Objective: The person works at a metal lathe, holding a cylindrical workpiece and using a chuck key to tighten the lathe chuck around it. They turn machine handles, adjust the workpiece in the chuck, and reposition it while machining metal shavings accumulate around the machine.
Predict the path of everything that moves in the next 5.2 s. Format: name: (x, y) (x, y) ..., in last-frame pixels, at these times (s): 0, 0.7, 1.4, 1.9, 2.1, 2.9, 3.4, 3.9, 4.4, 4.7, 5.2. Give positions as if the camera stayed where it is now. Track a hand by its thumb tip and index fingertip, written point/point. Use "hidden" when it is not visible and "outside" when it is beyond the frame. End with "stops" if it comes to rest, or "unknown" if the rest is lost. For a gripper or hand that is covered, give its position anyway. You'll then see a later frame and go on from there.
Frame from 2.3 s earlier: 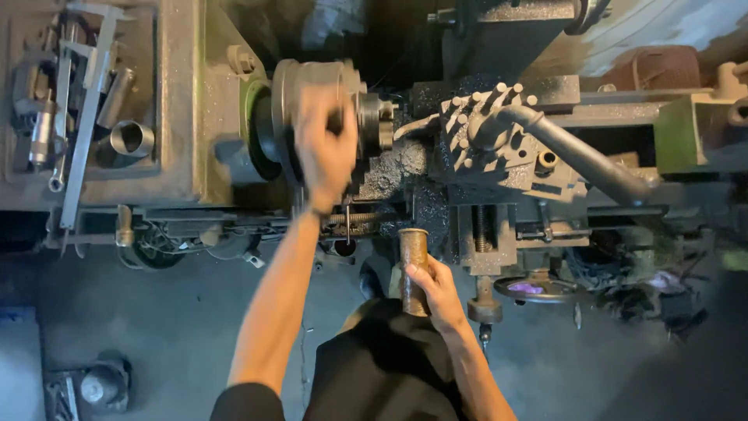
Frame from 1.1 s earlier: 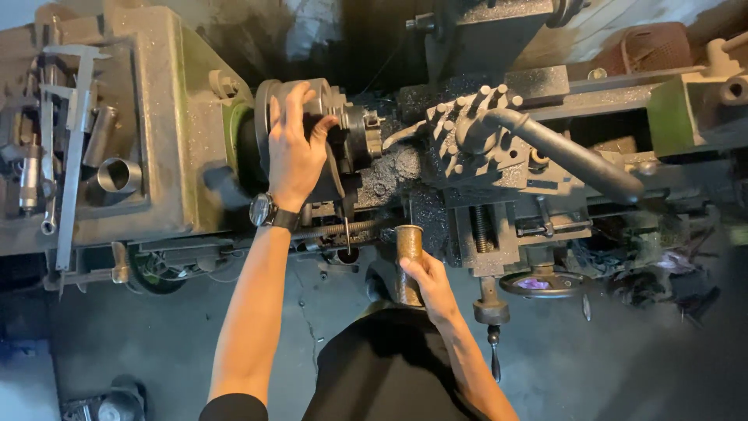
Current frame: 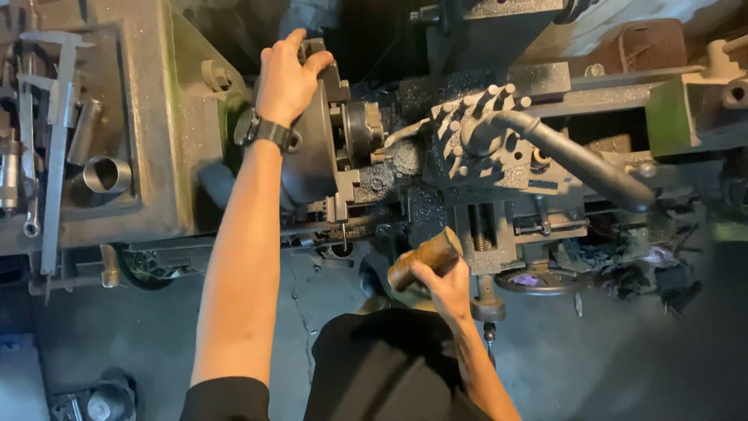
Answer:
brass cylindrical bar: (424, 260) (424, 274) (431, 275) (424, 273) (425, 270) (402, 220) (380, 41) (371, 70) (372, 61) (372, 65) (374, 42)
left hand: (329, 49)/(305, 31) (327, 60)/(312, 41) (350, 250)/(343, 226) (347, 86)/(321, 45) (353, 104)/(330, 58) (368, 158)/(362, 114) (368, 165)/(359, 114) (371, 166)/(361, 113) (370, 167)/(358, 113) (369, 169)/(357, 115) (365, 154)/(354, 102)
right hand: (415, 265)/(422, 249) (415, 273)/(418, 267) (423, 268)/(422, 262) (414, 266)/(414, 268) (415, 263)/(415, 263) (394, 211)/(391, 208) (365, 45)/(391, 35) (358, 81)/(376, 75) (357, 76)/(372, 71) (358, 83)/(374, 76) (360, 36)/(373, 28)

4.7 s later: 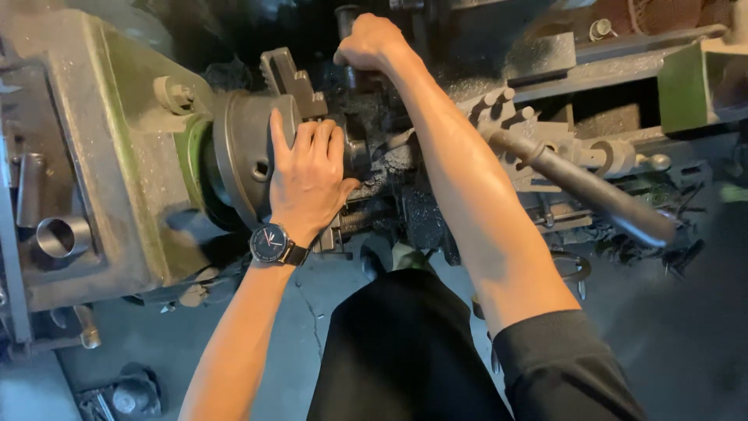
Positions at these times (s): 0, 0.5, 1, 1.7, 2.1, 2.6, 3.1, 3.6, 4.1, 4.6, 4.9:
brass cylindrical bar: (353, 46) (352, 28) (406, 73) (438, 82) (431, 78) (408, 85) (430, 104) (419, 102) (432, 84) (380, 10) (357, 23)
round steel lathe chuck: (259, 157) (256, 155) (269, 143) (272, 139) (270, 177) (271, 154) (262, 168) (269, 171) (270, 159) stops
left hand: (356, 185)/(336, 128) (349, 172)/(331, 116) (303, 33)/(281, 23) (352, 252)/(333, 226) (332, 179)/(291, 144) (322, 58)/(255, 17) (310, 157)/(289, 153) (321, 186)/(270, 157) (299, 87)/(274, 62) (332, 130)/(316, 85) (357, 189)/(348, 128)
right hand: (338, 70)/(357, 58) (334, 22)/(349, 9) (387, 79)/(391, 74) (414, 69)/(415, 58) (395, 81)/(414, 50) (386, 103)/(407, 64) (400, 120)/(418, 80) (392, 121)/(407, 81) (403, 95)/(419, 64) (356, 17)/outside (334, 35)/(367, 7)

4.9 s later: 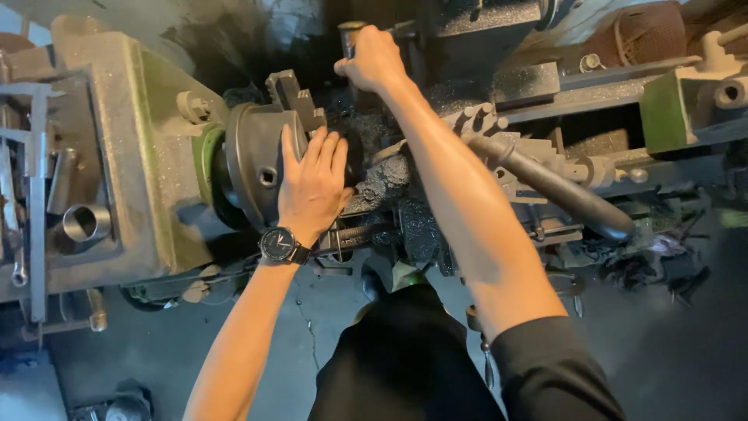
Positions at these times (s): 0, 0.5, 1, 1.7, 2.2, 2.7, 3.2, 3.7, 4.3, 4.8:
brass cylindrical bar: (355, 56) (350, 92) (351, 85) (357, 77) (384, 82) (429, 277) (424, 298) (421, 301) (420, 301) (397, 282)
round steel lathe chuck: (270, 166) (268, 165) (268, 163) (270, 164) (273, 167) (275, 172) (285, 162) (281, 196) (280, 184) (283, 194)
left hand: (351, 196)/(343, 140) (354, 194)/(343, 139) (354, 194)/(343, 139) (356, 192)/(343, 138) (334, 143)/(314, 117) (302, 58)/(295, 67) (350, 252)/(343, 231) (295, 147)/(285, 137) (305, 162)/(305, 168) (415, 279)/(416, 275)
right hand: (335, 65)/(363, 43) (336, 102)/(358, 84) (333, 93)/(356, 79) (342, 92)/(361, 80) (358, 88)/(372, 63) (413, 267)/(416, 262) (411, 289)/(413, 283) (407, 293)/(409, 287) (406, 293)/(407, 285) (435, 307)/(434, 290)

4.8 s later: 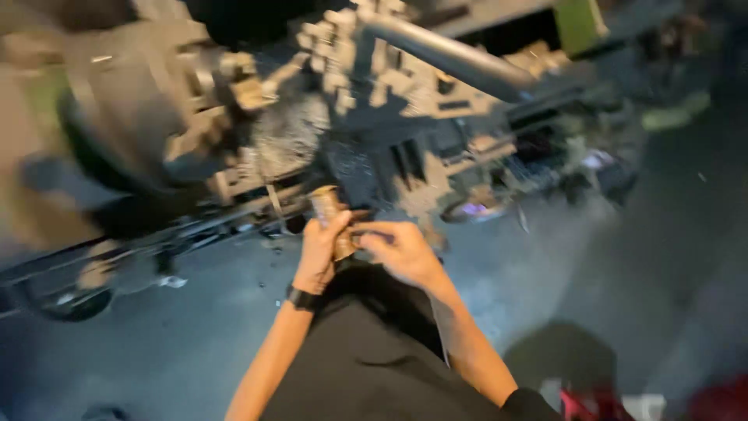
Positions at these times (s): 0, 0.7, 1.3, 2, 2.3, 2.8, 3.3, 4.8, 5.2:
brass cylindrical bar: (332, 222) (345, 251) (346, 251) (347, 253) (348, 252) (374, 228) (341, 236) (347, 242) (348, 240)
round steel lathe chuck: (131, 99) (131, 99) (131, 99) (131, 99) (131, 99) (131, 99) (166, 112) (127, 130) (131, 121)
left hand: (348, 215)/(351, 213) (362, 246)/(354, 241) (362, 244)/(355, 238) (362, 246)/(355, 240) (365, 249)/(357, 239) (375, 237)/(354, 223) outside (169, 95)/(131, 86) (208, 149)/(195, 152)
right hand: (373, 237)/(371, 223) (518, 191)/(510, 198) (493, 210)/(487, 216) (504, 207)/(500, 215) (517, 206)/(512, 215) (396, 223)/(378, 206) (321, 249)/(328, 236) (324, 250)/(332, 243) (327, 247)/(334, 240)

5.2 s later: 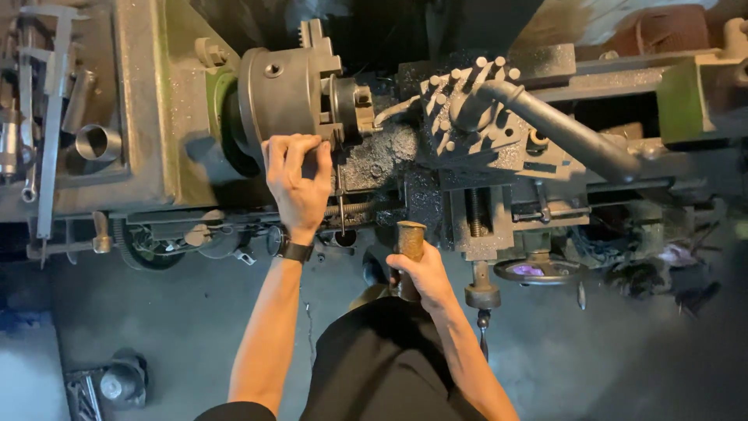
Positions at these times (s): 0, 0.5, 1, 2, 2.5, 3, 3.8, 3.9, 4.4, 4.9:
brass cylindrical bar: (410, 258) (404, 260) (403, 261) (372, 56) (367, 54) (373, 46) (369, 22) (367, 14) (423, 210) (413, 254)
left hand: (330, 148)/(321, 147) (357, 212)/(351, 197) (337, 123)/(320, 88) (361, 151)/(351, 107) (359, 151)/(350, 109) (357, 151)/(348, 109) (355, 147)/(347, 107) (362, 143)/(348, 104) (332, 32)/(313, 28) (347, 199)/(339, 185)
right hand: (390, 259)/(397, 255) (384, 261)/(391, 254) (387, 261)/(391, 252) (354, 61)/(376, 51) (351, 64)/(375, 51) (354, 57)/(376, 46) (352, 22)/(377, 8) (346, 8)/outside (415, 197)/(414, 198) (404, 243)/(405, 242)

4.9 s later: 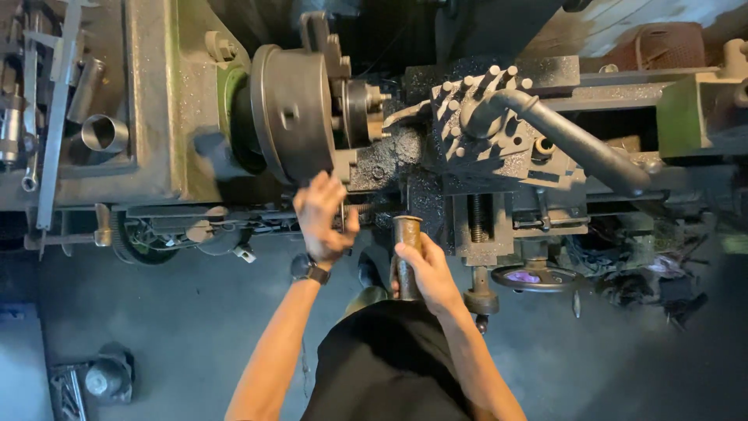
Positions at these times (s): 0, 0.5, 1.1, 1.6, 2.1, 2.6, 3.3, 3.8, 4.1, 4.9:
brass cylindrical bar: (408, 256) (407, 257) (408, 267) (409, 266) (402, 263) (404, 252) (398, 249) (391, 253) (389, 214) (377, 206)
left hand: (344, 201)/(337, 187) (322, 188)/(326, 189) (327, 20)/(318, 25) (350, 222)/(339, 199) (326, 155)/(321, 143) (324, 144)/(307, 116) (355, 121)/(342, 86) (365, 138)/(351, 114) (360, 143)/(351, 101) (365, 137)/(357, 103)
right hand: (399, 246)/(400, 244) (398, 246)/(398, 245) (389, 268)/(396, 255) (396, 266)/(401, 254) (386, 263)/(390, 251) (388, 253)/(394, 244) (384, 249)/(389, 239) (377, 252)/(384, 242) (374, 218)/(382, 203) (363, 202)/(370, 191)

